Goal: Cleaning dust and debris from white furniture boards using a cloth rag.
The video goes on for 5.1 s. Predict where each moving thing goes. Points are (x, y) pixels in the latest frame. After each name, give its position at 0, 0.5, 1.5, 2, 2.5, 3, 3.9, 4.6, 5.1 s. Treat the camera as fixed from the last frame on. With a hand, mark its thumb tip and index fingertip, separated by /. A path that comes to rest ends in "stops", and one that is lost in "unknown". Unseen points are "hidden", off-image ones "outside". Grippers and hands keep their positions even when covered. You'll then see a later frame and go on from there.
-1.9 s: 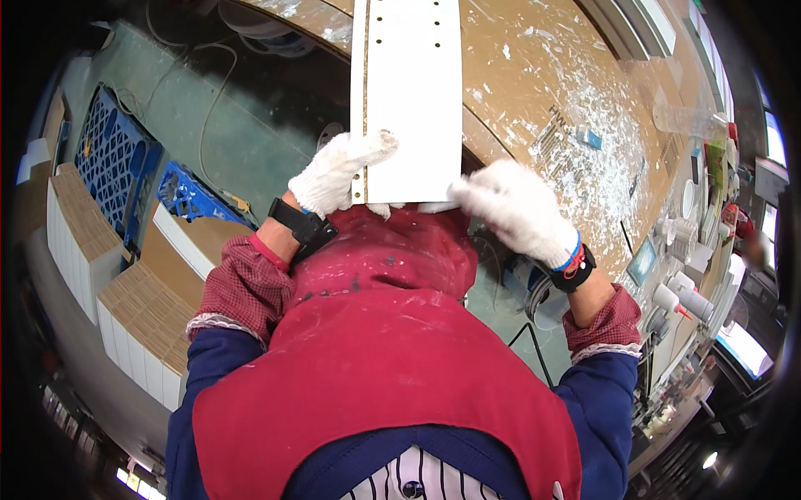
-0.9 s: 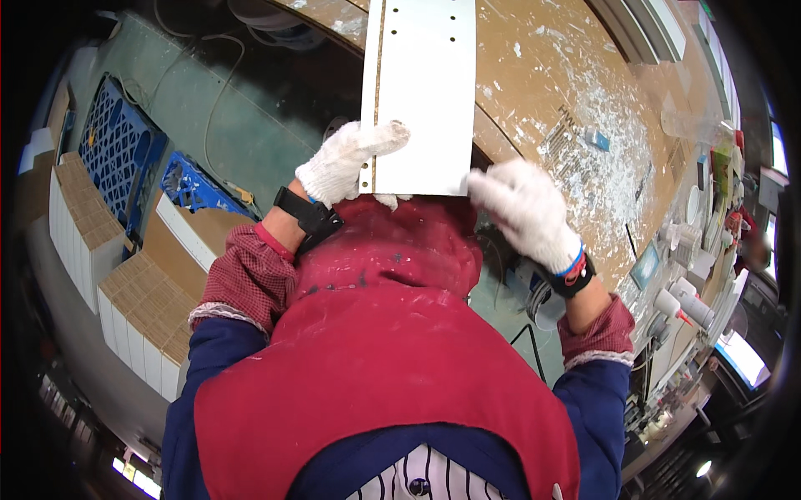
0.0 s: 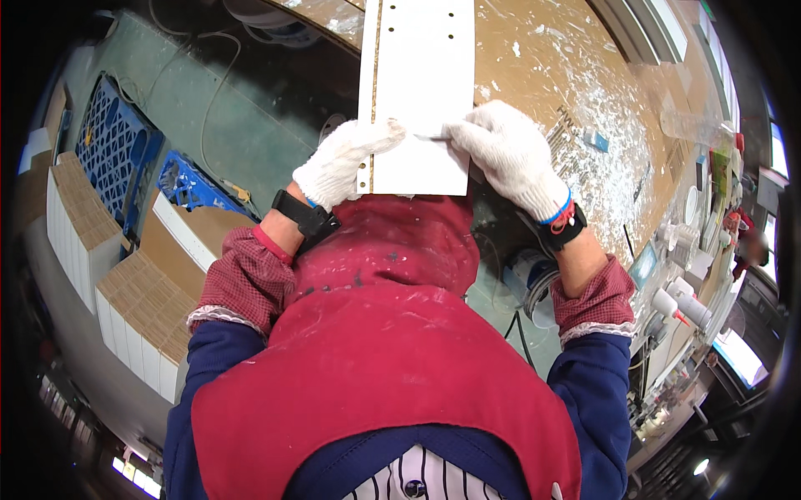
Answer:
white furniture board with drilled holes: (419, 56) (412, 55) (415, 40) (424, 39) (421, 45) (420, 47) stops
thin metal scraper blade: (433, 137) (444, 155) (596, 173) (600, 180) (605, 186) stops
small blue sanding block: (597, 141) (597, 141) (597, 141) (601, 136) (470, 155) (477, 166) hidden hidden hidden
left hand: (394, 132)/(408, 130) (392, 131)/(404, 130) (393, 138)/(404, 140) (405, 132)/(411, 132) (406, 131)/(416, 133) (405, 132)/(415, 134) (408, 128)/(408, 135) (414, 127)/(408, 140) (411, 138)/(410, 143)
right hand: (461, 146)/(457, 142) (478, 159)/(458, 151) (600, 190)/(602, 182) (590, 141)/(604, 124) (478, 162)/(481, 154) (485, 174)/(490, 170) (376, 214)/(381, 197) (357, 215)/(366, 201) (449, 223)/(450, 200)

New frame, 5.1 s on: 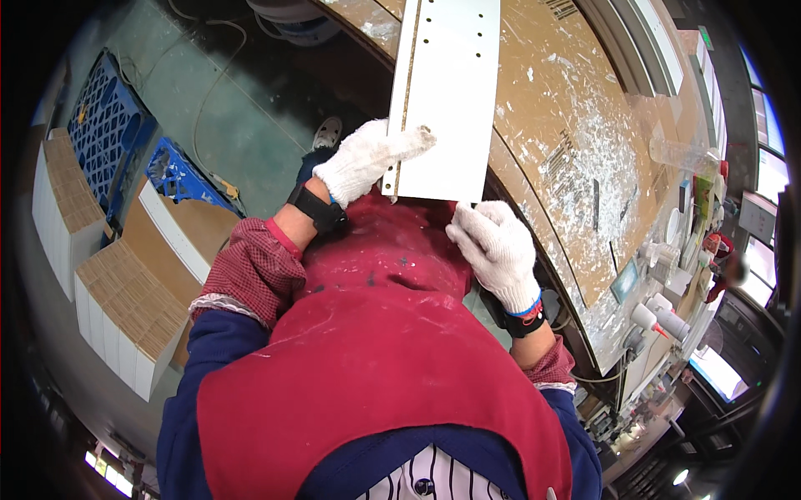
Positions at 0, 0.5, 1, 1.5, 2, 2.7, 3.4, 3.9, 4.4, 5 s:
white furniture board with drilled holes: (449, 65) (454, 43) (459, 34) outside (363, 42) (368, 46) (362, 50) (361, 59) (375, 69) (368, 73)
thin metal scraper blade: (596, 204) (596, 204) (596, 204) (596, 204) (596, 204) (596, 204) (591, 197) (570, 169) (513, 107) (413, 33)
small blue sanding block: hidden (528, 211) (592, 190) (602, 180) stops
left hand: (431, 145)/(424, 150) (379, 114)/(373, 82) (426, 117)/(448, 100) (167, 31)/outside (206, 121)/(219, 98) (220, 122)/(230, 103) (151, 162)/(175, 136) (171, 152)/(180, 144) (174, 174)/(181, 161) (173, 162)/(185, 158)
right hand: (458, 229)/(462, 208) (521, 214)/(534, 203) (586, 195)/(599, 188) (583, 203)/(612, 194) (557, 192)/(579, 175) (412, 104)/(448, 43) (579, 215)/(587, 214) (562, 192)/(564, 194) (320, 69)/(325, 62) (450, 57)/(455, 57)

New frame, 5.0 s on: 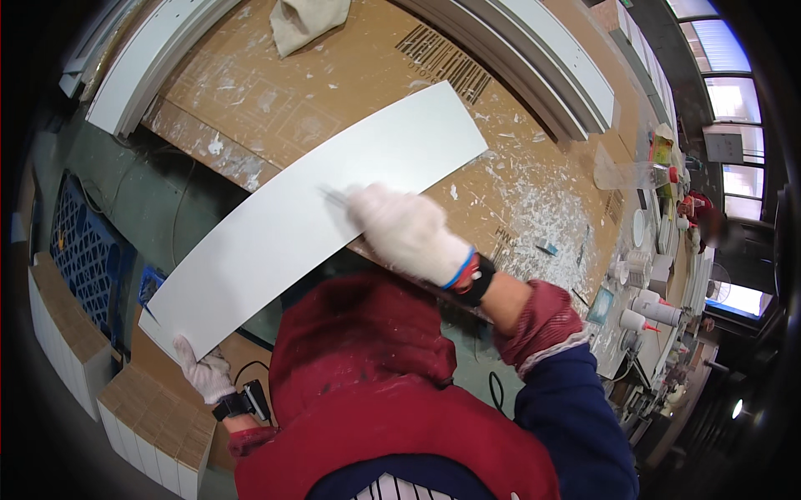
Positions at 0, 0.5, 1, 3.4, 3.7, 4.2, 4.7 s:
white furniture board with drilled holes: (313, 206) (318, 201) (319, 200) (309, 204) (290, 207) (263, 227) (272, 221)
thin metal scraper blade: (337, 197) (488, 134) (490, 130) hidden hidden hidden (238, 225)
left hand: (175, 333)/(183, 324) (180, 338)/(186, 325) (174, 333)/(176, 325) (182, 315)/(184, 301) (182, 306)/(188, 292) (162, 320)/(177, 271) (164, 324)/(187, 273)
right hand: (377, 205)/(381, 202) (492, 155)/(498, 155) (490, 156)/(490, 154) (497, 92)/(501, 87) (492, 89)/(496, 80) (222, 226)/(214, 216) (263, 236)/(268, 232)

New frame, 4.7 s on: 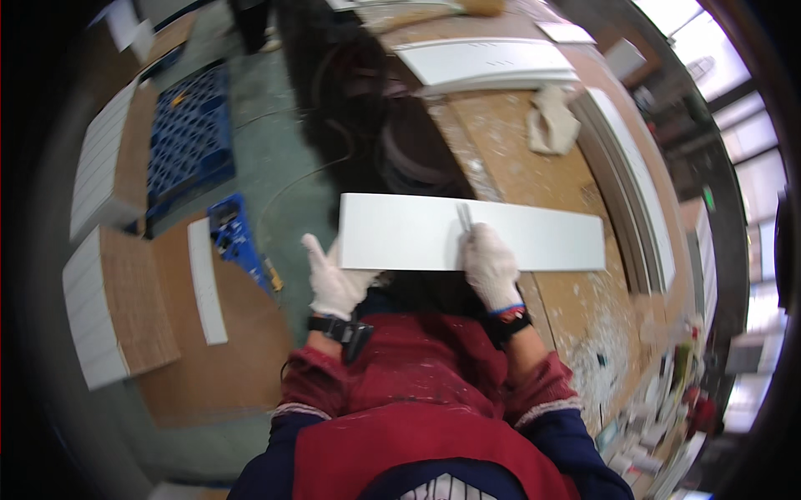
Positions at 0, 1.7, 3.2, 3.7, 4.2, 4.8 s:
white furniture board with drilled holes: (469, 235) (459, 265) (485, 246) (468, 223) (473, 228) (471, 236)
beige cloth rag: (552, 122) (552, 122) (605, 246) (350, 174) (428, 163) (599, 251)
left hand: (303, 240)/(357, 223) (337, 253)/(337, 253) (370, 228)/(372, 239) (375, 245)/(386, 216) (370, 235)/(386, 223) (378, 215)/(389, 226)
right hand: (457, 240)/(459, 240) (559, 168)/(576, 149) (599, 256)/(603, 255) (347, 221)/(346, 207) (405, 234)/(410, 216) (591, 274)/(599, 277)

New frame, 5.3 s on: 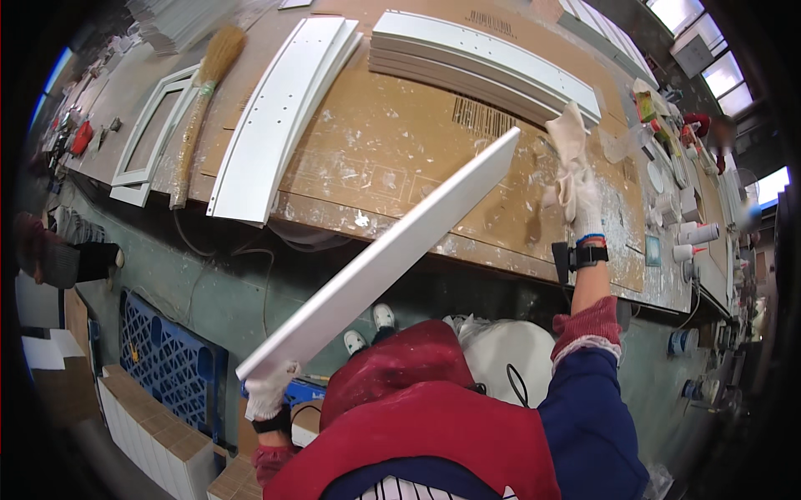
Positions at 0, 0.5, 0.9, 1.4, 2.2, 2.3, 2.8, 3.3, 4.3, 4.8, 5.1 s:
white furniture board with drilled holes: (388, 256) (386, 282) (383, 282) (385, 284) (354, 306) (349, 308) (356, 294) (241, 197) (265, 103) stops
beige cloth rag: (567, 144) (519, 221) (519, 215) (355, 227) (265, 406) (302, 425) (539, 187) (524, 187) (532, 208) stops
left hand: (298, 361)/(288, 348) (260, 369)/(248, 338) (282, 370)/(284, 352) (283, 386)/(284, 377) (228, 377)/(265, 337) (220, 379)/(270, 337) (245, 358)/(266, 334) (166, 348)/(184, 304) (212, 196)/(228, 164) (125, 147)/(130, 141) (188, 169)/(185, 139)
right hand: (571, 165)/(565, 166) (515, 206)/(506, 202) (512, 190)/(506, 196) (416, 237)/(398, 208) (329, 430)/(305, 426) (357, 429)/(339, 426) (545, 197)/(553, 195) (524, 197)/(541, 179) (263, 177)/(258, 178) (195, 198)/(188, 167) (184, 128)/(187, 122)

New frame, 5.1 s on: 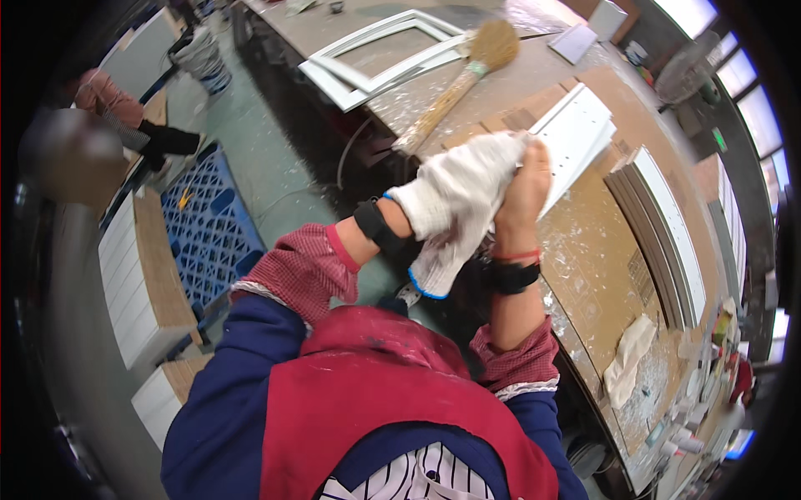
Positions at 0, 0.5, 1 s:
left hand: (503, 172)/(518, 144) (480, 128)/(495, 115) (293, 189)/(315, 185)
right hand: (521, 132)/(515, 123) (498, 122)/(483, 103) (469, 126)/(455, 121)

